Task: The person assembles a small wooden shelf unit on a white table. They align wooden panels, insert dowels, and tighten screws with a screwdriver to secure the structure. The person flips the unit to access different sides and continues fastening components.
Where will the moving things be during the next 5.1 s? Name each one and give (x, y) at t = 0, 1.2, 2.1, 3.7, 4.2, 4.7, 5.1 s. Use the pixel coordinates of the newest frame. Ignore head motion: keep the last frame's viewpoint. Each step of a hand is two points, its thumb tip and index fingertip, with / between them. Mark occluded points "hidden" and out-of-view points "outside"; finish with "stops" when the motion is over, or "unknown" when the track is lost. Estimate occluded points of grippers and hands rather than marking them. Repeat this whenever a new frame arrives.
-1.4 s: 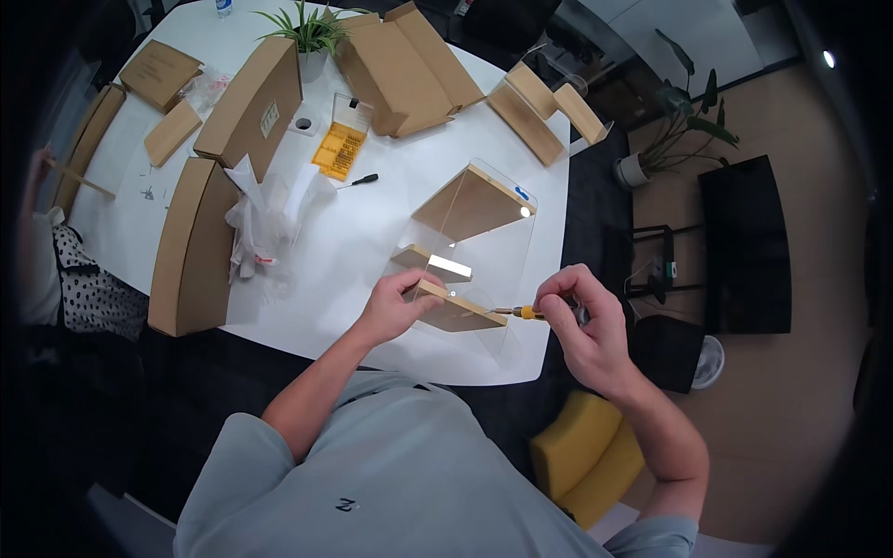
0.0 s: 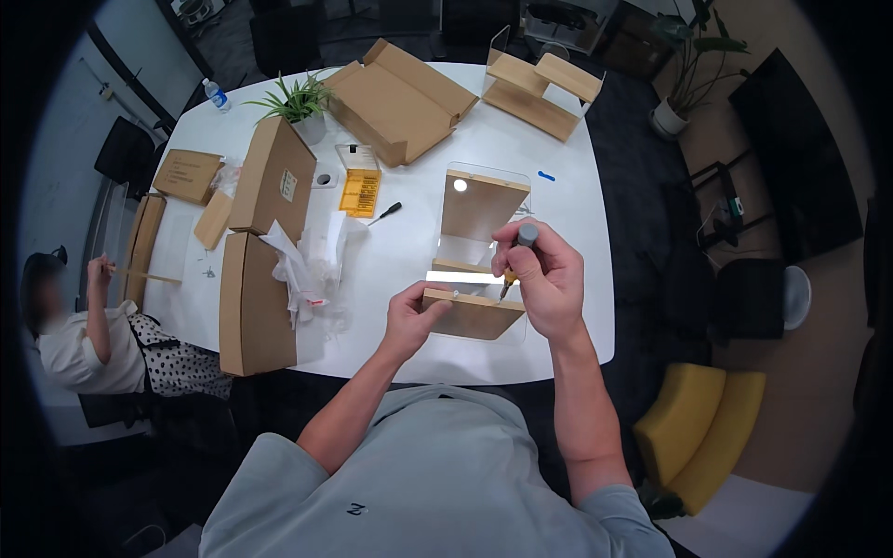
wooden shelf unit with clear acrylic sides: (474, 258) (449, 269) (466, 238) (446, 260) stops
yellow screwdriver: (515, 265) (383, 212) (375, 248) stops
black screwdriver: (386, 212) (386, 212) (391, 221) (504, 302) (516, 309) (527, 306) (512, 304)
left hand: (447, 304)/(449, 294) (469, 323)/(467, 313) (469, 328)/(465, 314) (466, 311)/(460, 297) stops
right hand: (511, 243)/(495, 238) (376, 198)/(388, 198) (398, 217)/(400, 216) (536, 309)/(522, 300) (528, 320)/(544, 311) (534, 307)/(551, 309) (543, 312)/(530, 303)

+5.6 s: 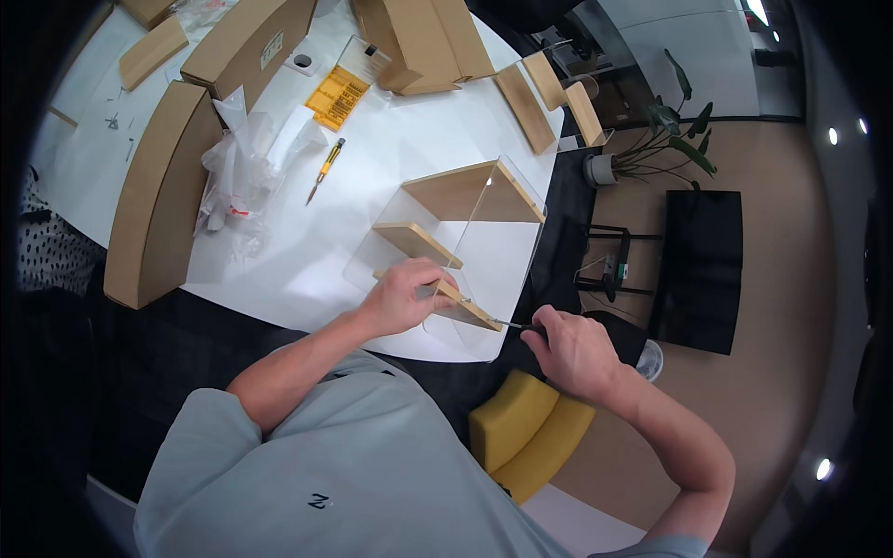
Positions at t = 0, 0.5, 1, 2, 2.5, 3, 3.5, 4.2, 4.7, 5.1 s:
right hand: (534, 334)/(545, 334) (536, 334)/(541, 331) (551, 342)/(552, 337) (548, 340)/(546, 326) (547, 332)/(552, 325) (538, 316)/(553, 336) (545, 338)/(548, 329) (542, 338)/(546, 337) (549, 340)/(545, 327) (536, 327)/(542, 330)

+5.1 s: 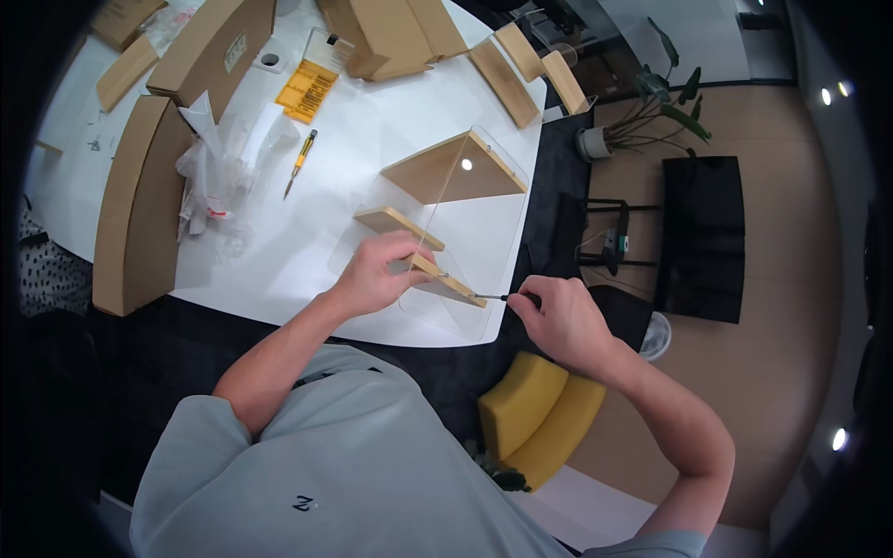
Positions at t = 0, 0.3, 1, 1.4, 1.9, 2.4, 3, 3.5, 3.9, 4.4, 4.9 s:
wooden shelf unit with clear acrylic sides: (430, 227) (430, 226) (427, 226) (422, 227) (419, 229) (413, 228) (406, 223) stops
black screwdriver: (509, 299) (507, 304) (510, 291) (481, 283) (474, 281) (481, 275) (484, 271) (472, 278) (482, 270) stops
right hand: (520, 302)/(528, 306) (523, 317)/(529, 306) (521, 302)/(529, 300) (501, 293)/(505, 289) (500, 289)/(492, 278) (502, 285)/(505, 273) (493, 275)/(505, 290) (500, 286)/(487, 275) (486, 270)/(497, 279) (502, 277)/(492, 266) (487, 273)/(501, 273)

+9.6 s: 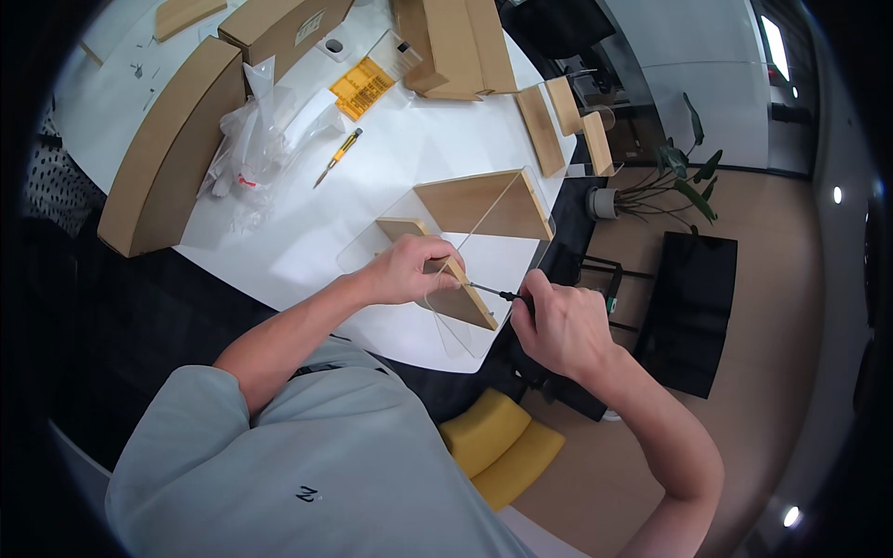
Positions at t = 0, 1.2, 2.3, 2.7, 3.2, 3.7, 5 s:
wooden shelf unit with clear acrylic sides: (448, 239) (460, 245) (455, 261) (449, 249) (451, 246) (438, 243) (444, 249)
black screwdriver: (508, 296) (541, 303) (485, 322) (484, 319) (493, 324) (514, 334) (507, 329)
left hand: (455, 285)/(457, 272) (447, 287)/(453, 276) (400, 285)/(403, 253) (386, 280)/(360, 239) (362, 259)/(404, 259) (363, 262)/(396, 254) (370, 261)/(397, 258)
right hand: (523, 305)/(533, 303) (548, 312)/(540, 321) (489, 316)/(477, 330) (488, 315)/(476, 327) (498, 318)/(483, 330) (522, 344)/(524, 338) (514, 332)/(524, 335)

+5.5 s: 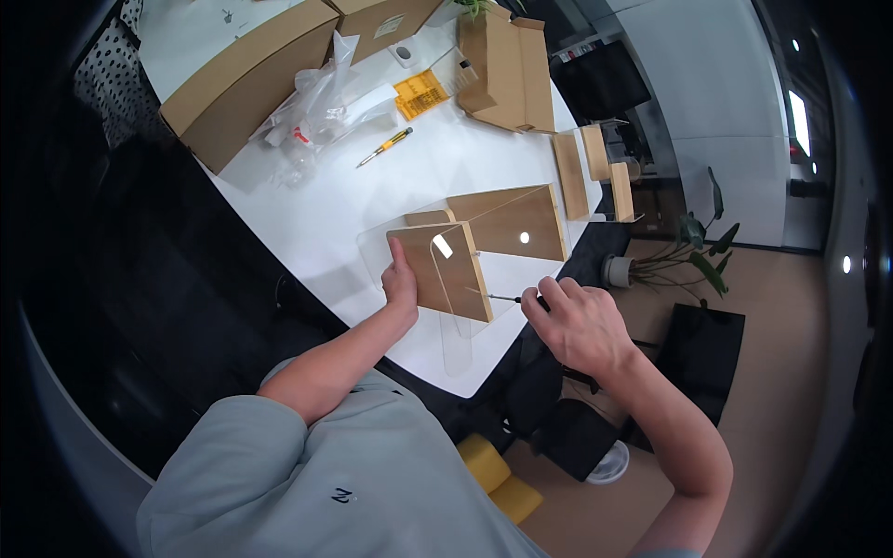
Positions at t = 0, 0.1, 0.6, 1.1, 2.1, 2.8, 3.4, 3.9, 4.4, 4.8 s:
right hand: (542, 314)/(541, 300) (541, 312)/(539, 298) (531, 302)/(544, 299) (528, 299)/(534, 299) (526, 294)/(534, 304) (526, 292)/(533, 296) (535, 301)/(534, 291) (530, 292)/(537, 286) (521, 286)/(529, 292) (531, 293)/(531, 282)

